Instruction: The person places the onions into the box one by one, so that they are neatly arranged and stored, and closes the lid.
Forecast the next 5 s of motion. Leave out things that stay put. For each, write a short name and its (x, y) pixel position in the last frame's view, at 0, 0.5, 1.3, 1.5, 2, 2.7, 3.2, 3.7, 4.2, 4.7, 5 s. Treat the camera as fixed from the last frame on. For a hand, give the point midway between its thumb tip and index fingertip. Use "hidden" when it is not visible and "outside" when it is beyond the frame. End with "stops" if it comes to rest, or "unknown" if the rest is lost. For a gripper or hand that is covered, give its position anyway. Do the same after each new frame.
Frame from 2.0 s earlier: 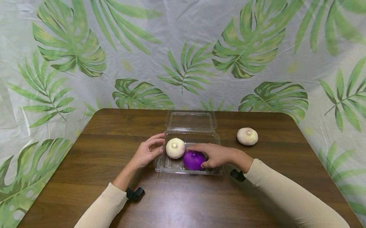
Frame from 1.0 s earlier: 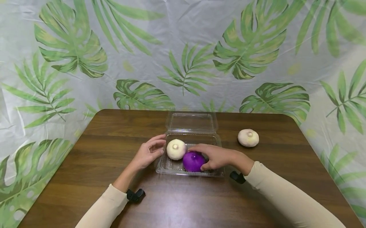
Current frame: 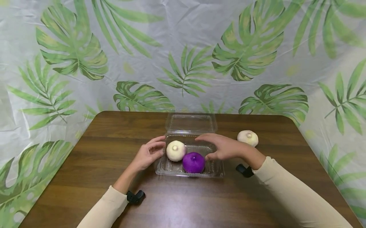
right hand: (203, 148) (211, 139) (225, 133) (231, 130) (247, 125) (254, 129) (252, 134) (250, 136) (249, 138) stops

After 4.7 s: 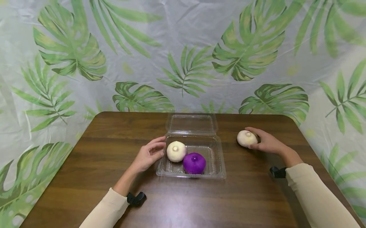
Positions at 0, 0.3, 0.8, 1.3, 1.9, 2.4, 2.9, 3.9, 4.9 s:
white onion with pink tinge: (247, 139) (247, 139) (246, 137) (246, 134) (246, 128) (244, 127) (237, 125) (220, 133) (211, 140)
right hand: (248, 136) (247, 136) (247, 135) (247, 131) (248, 126) (246, 124) (238, 123) (221, 131) (213, 138)

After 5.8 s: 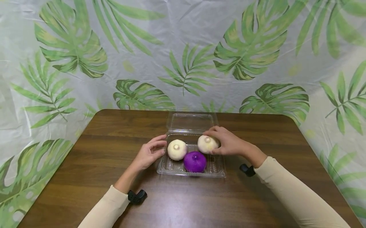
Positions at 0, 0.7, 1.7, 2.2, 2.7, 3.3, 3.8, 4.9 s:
right hand: (209, 143) (207, 147) (209, 147) (221, 140) (237, 134) (236, 131) (227, 122) (219, 119)

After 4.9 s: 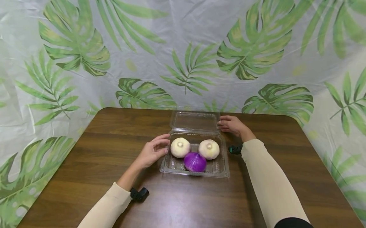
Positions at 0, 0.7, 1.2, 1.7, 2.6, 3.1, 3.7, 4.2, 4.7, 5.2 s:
clear plastic clamshell box: (195, 146) (195, 144) (195, 134) stops
left hand: (172, 146) (172, 146) (172, 147) (173, 146) (173, 147) (173, 146) (164, 131) (163, 115) (166, 109) (172, 107)
right hand: (221, 119) (222, 118) (222, 105) (225, 109) (227, 113) (228, 114) (227, 113) stops

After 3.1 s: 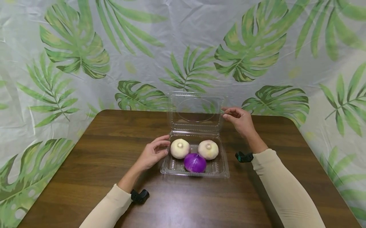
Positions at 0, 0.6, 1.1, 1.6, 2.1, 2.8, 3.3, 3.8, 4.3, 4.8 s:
left hand: (172, 147) (163, 132) (162, 116) (165, 111) (171, 109) (172, 108) (173, 107) (174, 107) (173, 112) (172, 119)
right hand: (226, 115) (225, 114) (225, 114) (224, 113) (224, 112) (227, 109) (227, 109) (229, 110) (231, 116) (232, 122)

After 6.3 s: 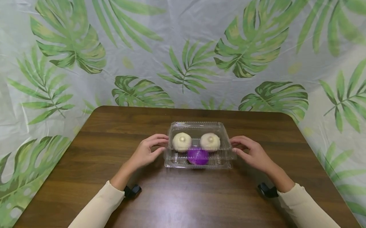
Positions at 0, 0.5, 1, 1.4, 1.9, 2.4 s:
left hand: (170, 145) (171, 148) (169, 162) (171, 158) (175, 155) (175, 156)
right hand: (233, 146) (231, 153) (229, 156) (230, 155) (230, 159) (229, 159)

